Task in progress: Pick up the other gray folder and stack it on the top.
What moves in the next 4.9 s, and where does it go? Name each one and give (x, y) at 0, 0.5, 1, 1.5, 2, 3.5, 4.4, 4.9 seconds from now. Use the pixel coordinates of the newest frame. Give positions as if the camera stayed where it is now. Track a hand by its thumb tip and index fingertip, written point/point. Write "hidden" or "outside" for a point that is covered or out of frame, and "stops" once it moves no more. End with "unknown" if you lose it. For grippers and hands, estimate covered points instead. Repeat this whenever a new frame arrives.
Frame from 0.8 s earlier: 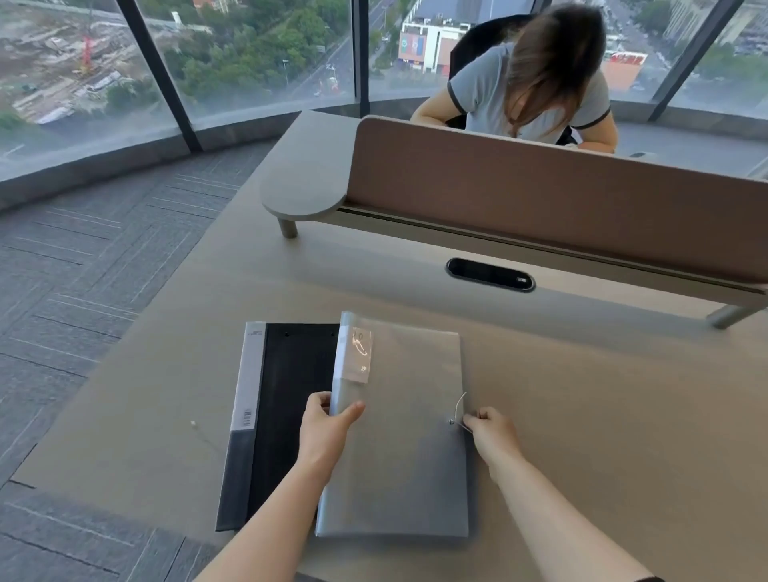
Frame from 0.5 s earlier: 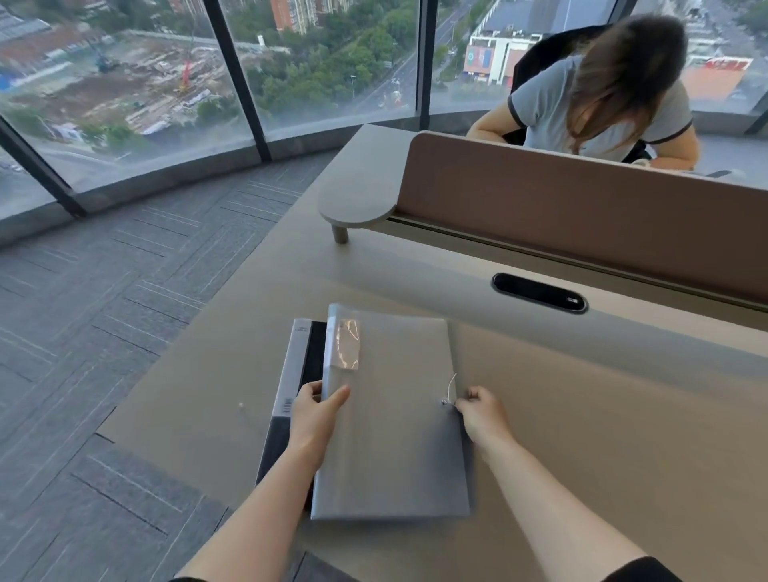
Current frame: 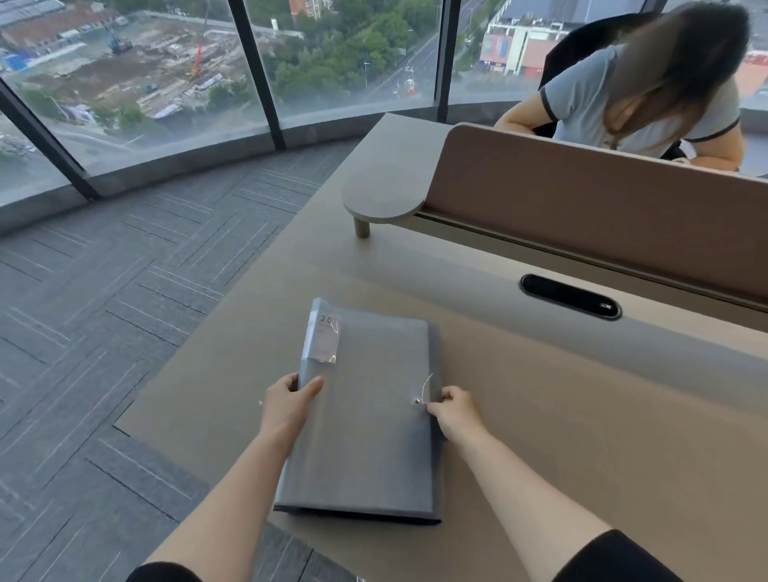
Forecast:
translucent gray folder: (364, 410) (360, 410) (360, 416) (358, 416) (359, 420) (594, 441) stops
black folder with spine label: (366, 420) (366, 420) (366, 420) (359, 423) (359, 427) (596, 449) stops
left hand: (320, 385)/(321, 384) (323, 384)/(310, 381) (328, 391)/(307, 382) (330, 390)/(304, 381) (335, 398)/(323, 397) (572, 398)/(538, 393) (577, 402)/(545, 405) (579, 400)/(547, 398)
right hand: (417, 405)/(426, 404) (420, 403)/(420, 410) (427, 415)/(433, 416) (424, 414)/(430, 414) (429, 422)/(435, 428) (664, 452)/(659, 463) (668, 461)/(677, 465) (681, 464)/(679, 463)

